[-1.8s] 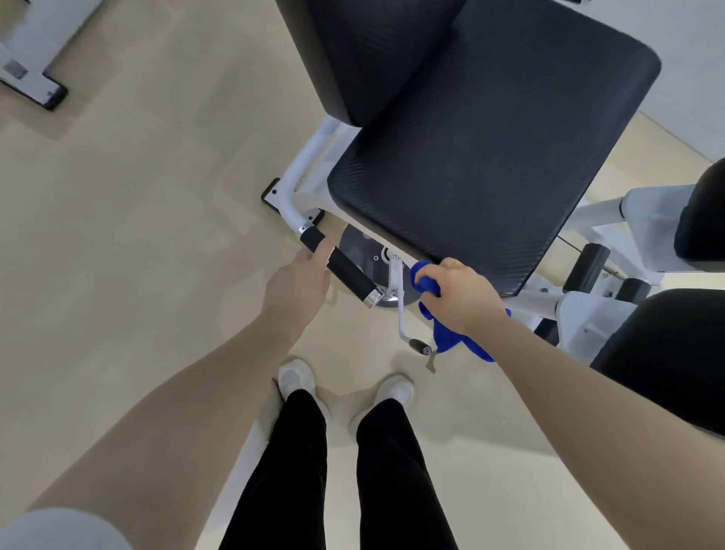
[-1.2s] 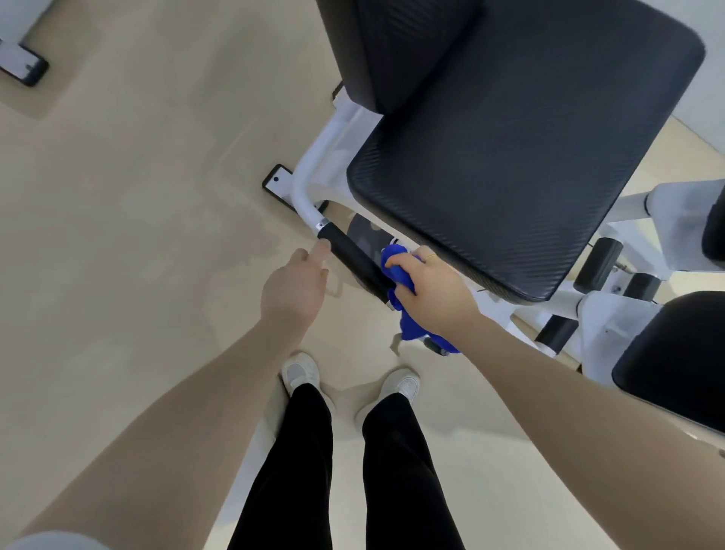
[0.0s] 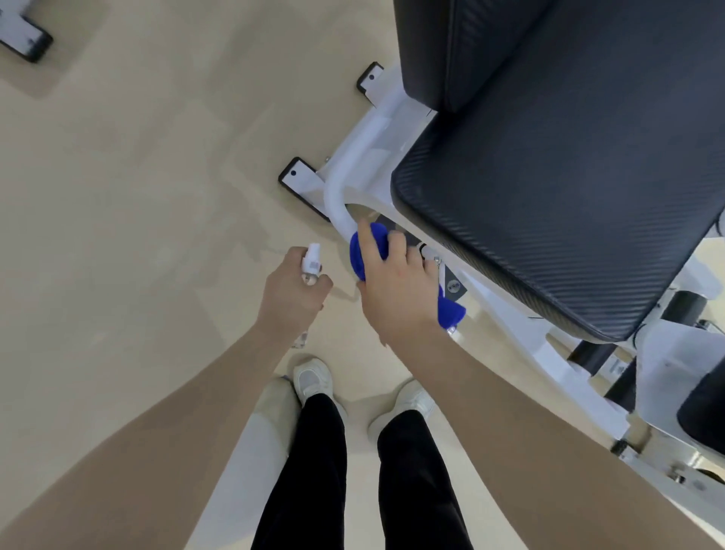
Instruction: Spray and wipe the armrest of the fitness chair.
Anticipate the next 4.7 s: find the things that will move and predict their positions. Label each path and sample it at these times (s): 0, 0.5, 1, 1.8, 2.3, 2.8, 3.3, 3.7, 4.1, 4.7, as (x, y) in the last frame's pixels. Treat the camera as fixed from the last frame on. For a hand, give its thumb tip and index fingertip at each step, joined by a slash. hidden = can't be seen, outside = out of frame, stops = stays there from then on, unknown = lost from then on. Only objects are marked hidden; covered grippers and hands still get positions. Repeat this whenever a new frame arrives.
blue cleaning cloth: (379, 255) (424, 326) (455, 347) (499, 301) (533, 296) outside (711, 41) outside outside outside
small clear spray bottle: (310, 272) (322, 284) (326, 292) (411, 274) (484, 248) (672, 153) outside outside outside outside
left hand: (322, 276)/(318, 263) (328, 290)/(323, 285) (332, 299)/(331, 293) (414, 288)/(401, 293) (487, 248)/(482, 267) (700, 156)/(681, 122) outside outside outside outside
right hand: (369, 280)/(368, 221) (399, 301)/(416, 271) (412, 313)/(427, 319) (517, 283)/(489, 259) (542, 296)/(517, 267) outside outside outside outside outside

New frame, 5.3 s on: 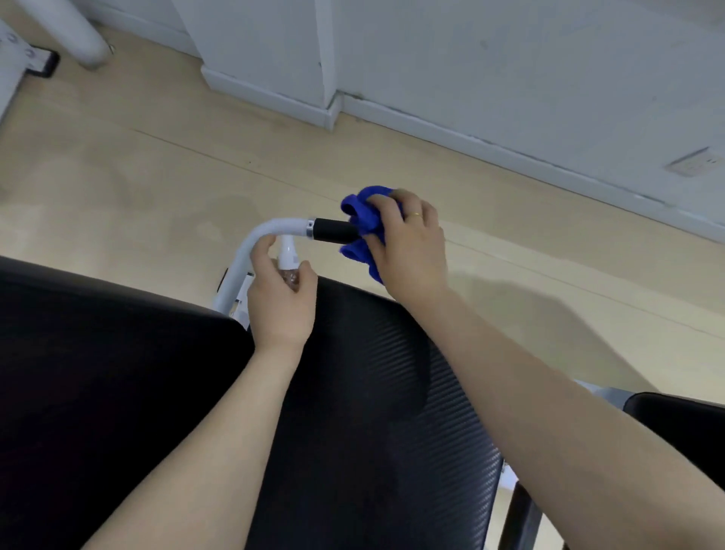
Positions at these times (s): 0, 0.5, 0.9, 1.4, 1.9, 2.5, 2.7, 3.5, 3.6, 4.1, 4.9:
blue cleaning cloth: (365, 227) (375, 232) (346, 231) (339, 229) (319, 234) (386, 256) (428, 263) (404, 251) (392, 251) (418, 237) (406, 368)
small clear spray bottle: (289, 265) (287, 262) (286, 261) (287, 261) (284, 263) (287, 262) (287, 266) (285, 265) (286, 264) (281, 262) (337, 365)
left hand: (298, 260)/(270, 229) (295, 257)/(278, 242) (297, 257)/(280, 239) (297, 258)/(276, 239) (295, 257)/(278, 239) (297, 259)/(280, 243) (299, 261)/(278, 244) (297, 262)/(279, 244) (297, 263)/(280, 245) (290, 258)/(268, 239) (357, 360)/(343, 318)
right hand: (369, 231)/(375, 199) (383, 239)/(386, 217) (344, 238)/(348, 216) (316, 240)/(341, 221) (320, 236)/(324, 214) (363, 246)/(375, 231) (399, 255)/(410, 248) (359, 244)/(381, 241) (360, 249)/(380, 231) (402, 243)/(380, 215) (398, 376)/(403, 341)

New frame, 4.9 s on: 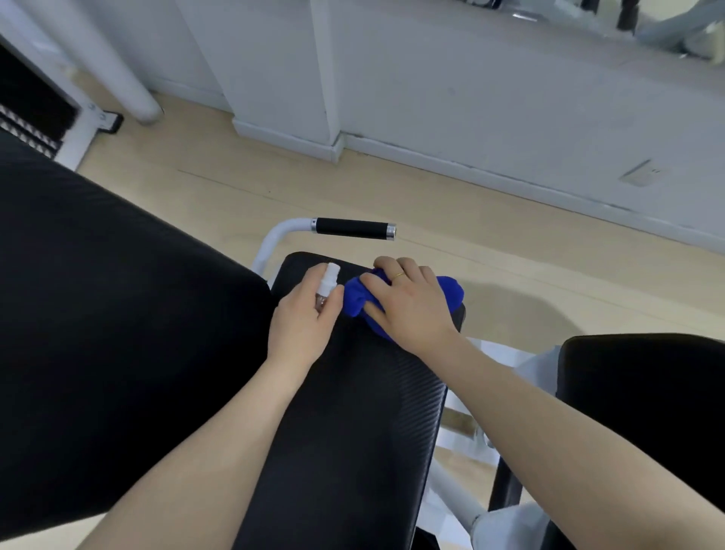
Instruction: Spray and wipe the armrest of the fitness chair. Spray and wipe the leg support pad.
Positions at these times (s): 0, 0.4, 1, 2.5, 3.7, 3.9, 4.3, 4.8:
blue cleaning cloth: (374, 301) (386, 429) outside outside outside outside outside outside
small clear spray bottle: (325, 289) (323, 408) outside outside outside outside (500, 515) (481, 515)
left hand: (337, 284)/(329, 262) (326, 418)/(345, 367) outside outside outside outside outside/(558, 500) (544, 547)/(532, 520)
right hand: (368, 305)/(372, 283) (388, 395)/(405, 381) outside outside outside outside outside outside

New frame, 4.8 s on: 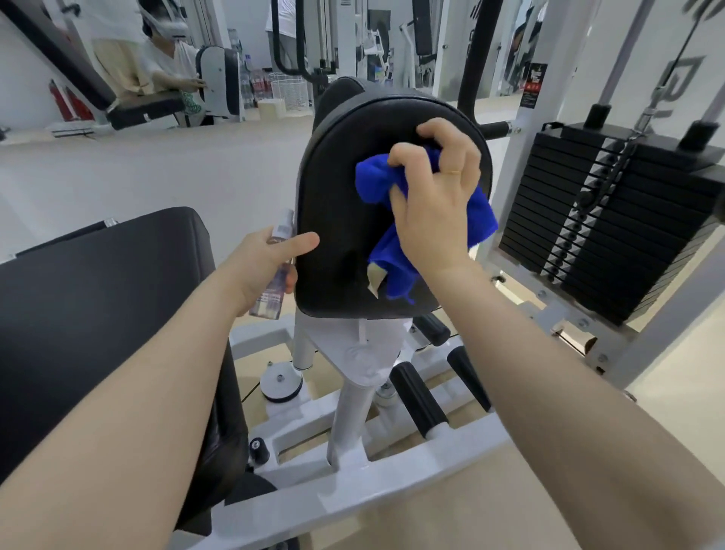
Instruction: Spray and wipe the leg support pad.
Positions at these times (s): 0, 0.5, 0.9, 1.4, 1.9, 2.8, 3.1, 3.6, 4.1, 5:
blue cleaning cloth: (402, 227) (399, 222) (414, 230) (393, 227) (372, 258) (377, 259) (406, 236) (452, 300) (439, 310) (370, 264)
small clear spray bottle: (273, 278) (278, 271) (282, 272) (283, 267) (285, 264) (283, 269) (285, 264) (277, 270) (276, 273) (278, 278)
left hand: (312, 232)/(308, 244) (315, 227)/(309, 243) (323, 224)/(317, 240) (321, 226)/(314, 242) (325, 231)/(316, 241) (320, 232)/(316, 241) (328, 231)/(317, 244) (314, 226)/(309, 243) (312, 225)/(308, 243) (307, 206)/(316, 235)
right hand: (402, 185)/(397, 163) (398, 180)/(395, 159) (419, 176)/(405, 167) (392, 177)/(384, 175) (354, 210)/(346, 212) (355, 214)/(347, 222) (389, 192)/(377, 188) (439, 279)/(423, 276) (425, 292)/(407, 285) (320, 239)/(315, 245)

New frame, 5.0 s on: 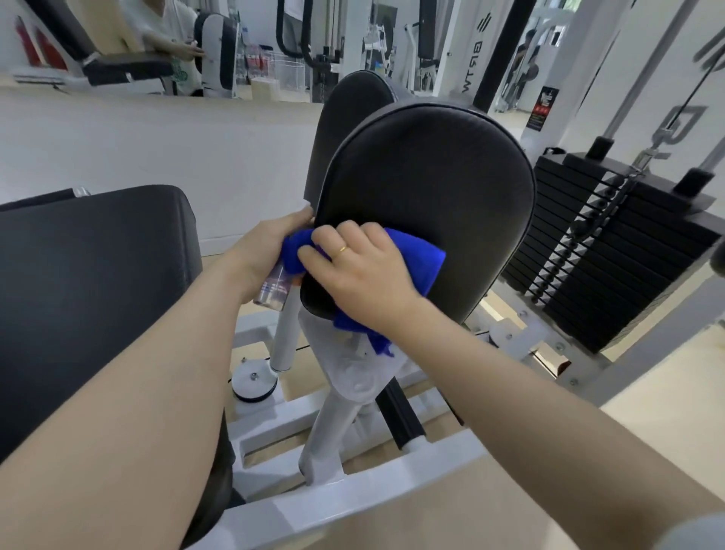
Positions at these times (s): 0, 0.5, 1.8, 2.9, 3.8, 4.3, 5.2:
blue cleaning cloth: (379, 278) (395, 272) (457, 341) (523, 229) (572, 195) (529, 171) (485, 245)
small clear spray bottle: (276, 281) (281, 273) (278, 274) (312, 241) (460, 213) (411, 197) (409, 230)
black oval leg support pad: (419, 215) (418, 211) (407, 217) (431, 236) (516, 225) (495, 223) (496, 288)
left hand: (317, 207)/(324, 239) (318, 204)/(325, 235) (309, 206)/(312, 236) (332, 190)/(328, 214) (464, 127)/(467, 175) (427, 157)/(424, 177) (420, 223)/(421, 214)
right hand: (329, 244)/(321, 249) (346, 239)/(337, 244) (442, 337)/(416, 328) (522, 156)/(514, 137) (519, 143)/(497, 150) (468, 139)/(457, 151) (438, 244)/(443, 247)

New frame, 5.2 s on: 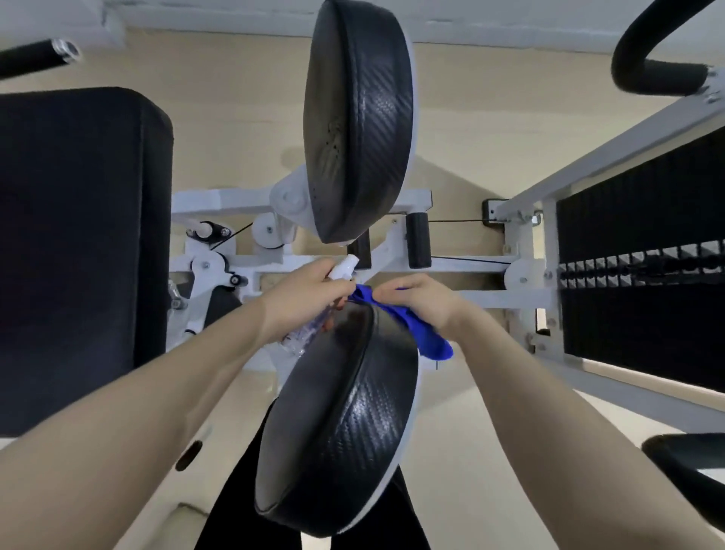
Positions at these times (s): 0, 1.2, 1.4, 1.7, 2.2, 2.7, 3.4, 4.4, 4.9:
blue cleaning cloth: (413, 327) (407, 318) (439, 427) (418, 346) (434, 386) (380, 435) (348, 430) (416, 363) (349, 218)
small clear spray bottle: (321, 308) (274, 303) (278, 334) (309, 392) (338, 381) (339, 399) (333, 407) (216, 294) (216, 192)
black oval leg support pad: (340, 414) (340, 414) (314, 457) (320, 441) (297, 368) (340, 371) (341, 364) (303, 419) (302, 429)
left hand: (350, 288)/(346, 291) (318, 312)/(323, 297) (322, 363)/(346, 349) (313, 440)/(373, 408) (321, 406)/(351, 360) (347, 407)/(374, 374) (345, 417)/(379, 380) (254, 312)/(259, 303) (235, 189)/(250, 143)
right hand: (374, 300)/(370, 311) (369, 295)/(364, 307) (398, 350)/(387, 358) (432, 360)/(421, 325) (463, 389)/(476, 360) (421, 433)/(413, 431) (382, 404)/(377, 408) (316, 280)/(328, 266) (329, 116)/(341, 121)

